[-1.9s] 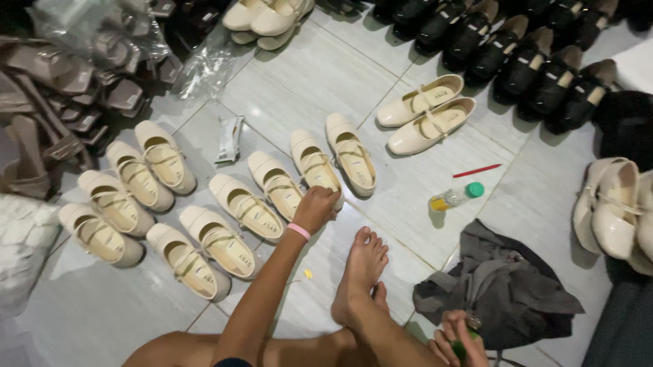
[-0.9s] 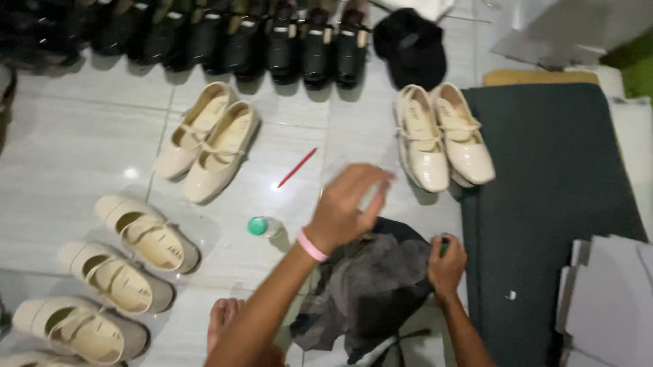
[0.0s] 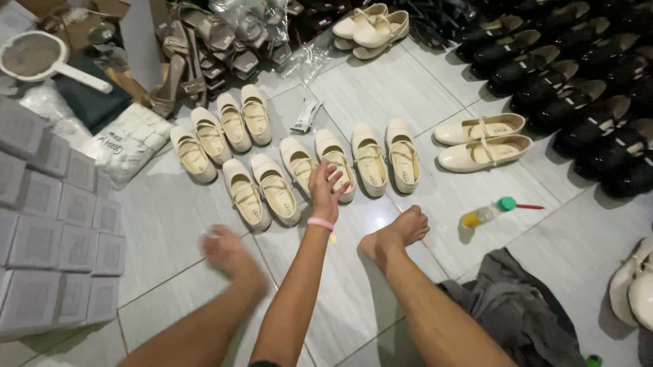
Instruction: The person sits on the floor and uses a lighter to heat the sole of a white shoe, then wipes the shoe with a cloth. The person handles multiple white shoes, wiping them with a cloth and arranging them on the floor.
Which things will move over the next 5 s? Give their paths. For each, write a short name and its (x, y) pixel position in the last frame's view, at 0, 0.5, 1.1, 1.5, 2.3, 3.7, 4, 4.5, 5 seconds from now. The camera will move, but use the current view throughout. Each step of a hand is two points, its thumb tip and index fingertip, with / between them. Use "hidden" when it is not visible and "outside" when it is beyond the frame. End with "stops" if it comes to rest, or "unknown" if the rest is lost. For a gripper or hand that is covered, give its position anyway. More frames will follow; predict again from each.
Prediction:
cream Mary Jane shoe: (358, 20) (358, 20) outside outside (318, 103) (350, 219) (299, 283) (354, 271) (412, 242)
cream Mary Jane shoe: (346, 43) hidden hidden hidden hidden (349, 242) (320, 293) (348, 297) (397, 243)
cream Mary Jane shoe: (381, 29) (381, 29) (341, 19) (345, 19) (432, 92) (392, 289) (375, 282) (436, 271) (449, 249)
cream Mary Jane shoe: (374, 50) hidden hidden hidden (419, 108) (406, 281) (377, 263) (440, 308) (452, 238)
left hand: (323, 163)/(328, 164) (284, 110)/(291, 112) (311, 38)/(306, 55) (316, 47)/(313, 49) (294, 121)/(284, 111) (323, 193)/(317, 191) (286, 246)/(291, 242) (346, 239)/(351, 239) (393, 221)/(394, 219)
right hand: (521, 275)/(542, 277) (453, 208)/(479, 203) (340, 42)/(341, 60) (343, 54)/(338, 64) (456, 152)/(443, 153) (411, 321)/(420, 313) (401, 288)/(404, 256) (462, 301)/(461, 299) (473, 288)/(471, 285)

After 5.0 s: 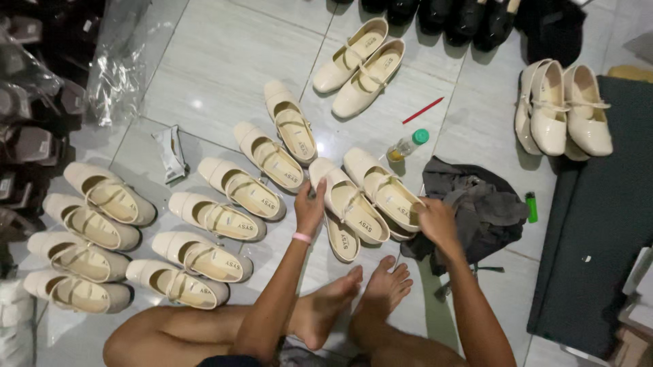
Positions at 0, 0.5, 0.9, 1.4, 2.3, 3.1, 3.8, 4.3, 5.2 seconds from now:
cream Mary Jane shoe: (348, 201) (288, 275) (304, 248) (310, 245) (303, 244) stops
cream Mary Jane shoe: (384, 190) (447, 224) (413, 242) (401, 256) (396, 261) (371, 226) (365, 213) (354, 199) (361, 197)
cream Mary Jane shoe: (393, 223) (393, 223) (393, 223) (393, 223) (390, 201) (391, 187) stops
small clear bottle with green cap: (407, 146) (407, 146) (407, 146) (407, 146) (407, 146) (441, 116) (427, 147) (427, 152) (427, 152)
dark grey cloth: (472, 212) (472, 212) (472, 212) (472, 212) (472, 212) (472, 212) (472, 212) (464, 233) (457, 239)
left hand: (321, 185)/(321, 181) (260, 248)/(262, 239) (290, 222)/(287, 213) (336, 271)/(305, 231) (380, 185)/(361, 179) (355, 272)/(343, 259) (387, 263)/(371, 220) (376, 253)/(376, 232) (413, 268)/(407, 242)
right hand: (417, 205)/(414, 201) (479, 244)/(467, 239) (444, 264)/(435, 258) (432, 271)/(424, 264) (421, 278)/(411, 276) (420, 121)/(445, 127) (402, 158)/(419, 151) (436, 200)/(455, 185) (430, 262)/(438, 252)

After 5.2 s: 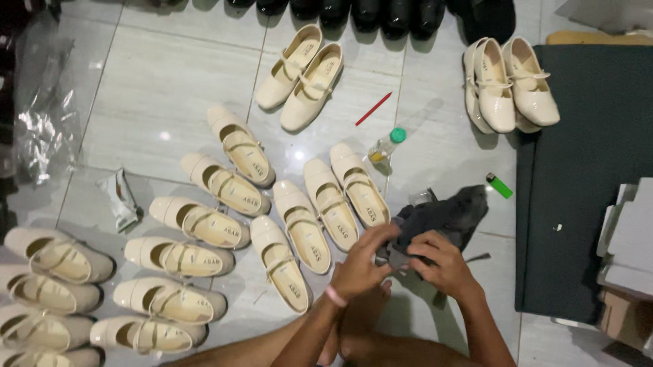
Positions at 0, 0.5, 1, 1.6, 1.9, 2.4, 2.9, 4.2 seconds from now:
cream Mary Jane shoe: (332, 205) (332, 205) (332, 205) (374, 262) (353, 266) (334, 267) (336, 272) (321, 274)
dark grey cloth: (434, 229) (432, 257) (412, 265) (428, 271) stops
left hand: (396, 266)/(386, 240) (390, 275)/(391, 269) (357, 255)/(350, 243) (302, 247)/(319, 209) (290, 253)/(344, 209) (281, 251)/(327, 216) (262, 245)/(316, 214) (253, 235)/(310, 207)
right hand: (412, 257)/(417, 245) (439, 329)/(448, 321) (412, 245)/(420, 223) (437, 321)/(431, 307) (390, 342)/(385, 293) (346, 348)/(340, 276) (390, 324)/(375, 278) (380, 270)/(366, 231)

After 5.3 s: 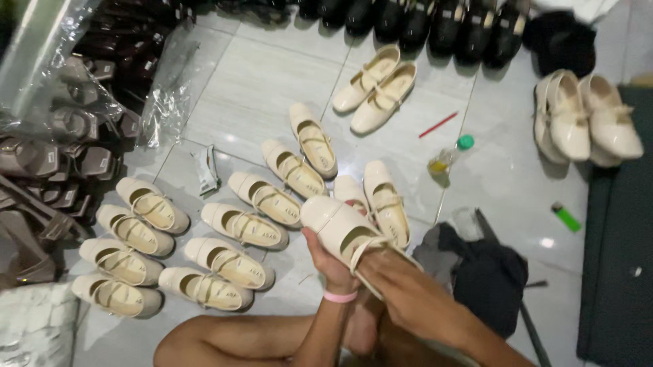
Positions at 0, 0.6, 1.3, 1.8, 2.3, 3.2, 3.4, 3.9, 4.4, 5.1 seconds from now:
cream Mary Jane shoe: (352, 240) (349, 245) (370, 253) (356, 260) (355, 250) (619, 223) (580, 264) (466, 238) (373, 248) (362, 236)
left hand: (302, 228)/(349, 202) (296, 239)/(345, 207) (321, 225)/(374, 215) (309, 204)/(363, 204) (303, 203)/(355, 193) (381, 210)/(384, 194) (361, 229)/(360, 212) (381, 240)/(379, 208) (331, 212)/(380, 200) (319, 201)/(369, 186)
right hand: (381, 287)/(358, 258) (386, 295)/(361, 266) (365, 283)/(356, 264) (436, 299)/(412, 276) (376, 307)/(357, 278) (598, 278)/(646, 255) (589, 295)/(616, 265) (479, 285)/(460, 281) (402, 285)/(392, 255) (374, 262)/(367, 238)

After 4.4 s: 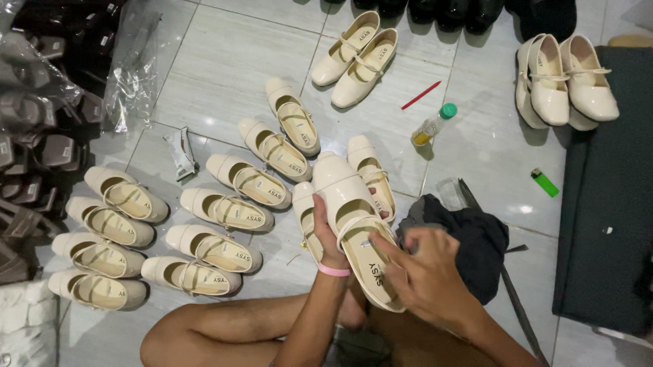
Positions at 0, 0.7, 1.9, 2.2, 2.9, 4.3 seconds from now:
cream Mary Jane shoe: (358, 230) (346, 219) (356, 233) (353, 231) (355, 231) (357, 239)
left hand: (312, 196)/(362, 180) (298, 186)/(350, 166) (312, 198)/(352, 184) (308, 198)/(348, 181) (312, 196)/(344, 182) (313, 201)/(354, 188)
right hand: (389, 268)/(378, 237) (360, 247)/(351, 223) (354, 247)/(356, 229) (351, 256)/(349, 240) (351, 234)/(351, 223) (355, 265)/(360, 247)

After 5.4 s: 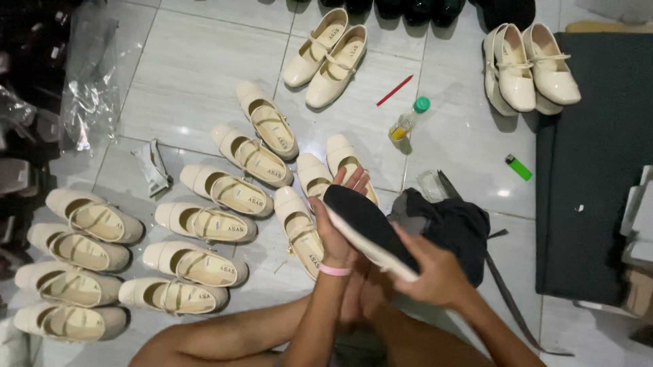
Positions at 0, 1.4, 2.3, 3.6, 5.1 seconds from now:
cream Mary Jane shoe: (369, 230) (400, 185) (379, 170) (383, 175) (383, 175)
dark grey cloth: (444, 232) (444, 232) (444, 232) (433, 255) (440, 194)
left hand: (301, 198)/(338, 168) (353, 235)/(348, 225) (384, 233)/(390, 200) (415, 284)/(414, 257) (334, 240)/(334, 237)
right hand: (414, 255)/(425, 210) (430, 197)/(409, 200) (400, 197)/(399, 181) (442, 300)/(444, 282) (463, 137)/(469, 124)

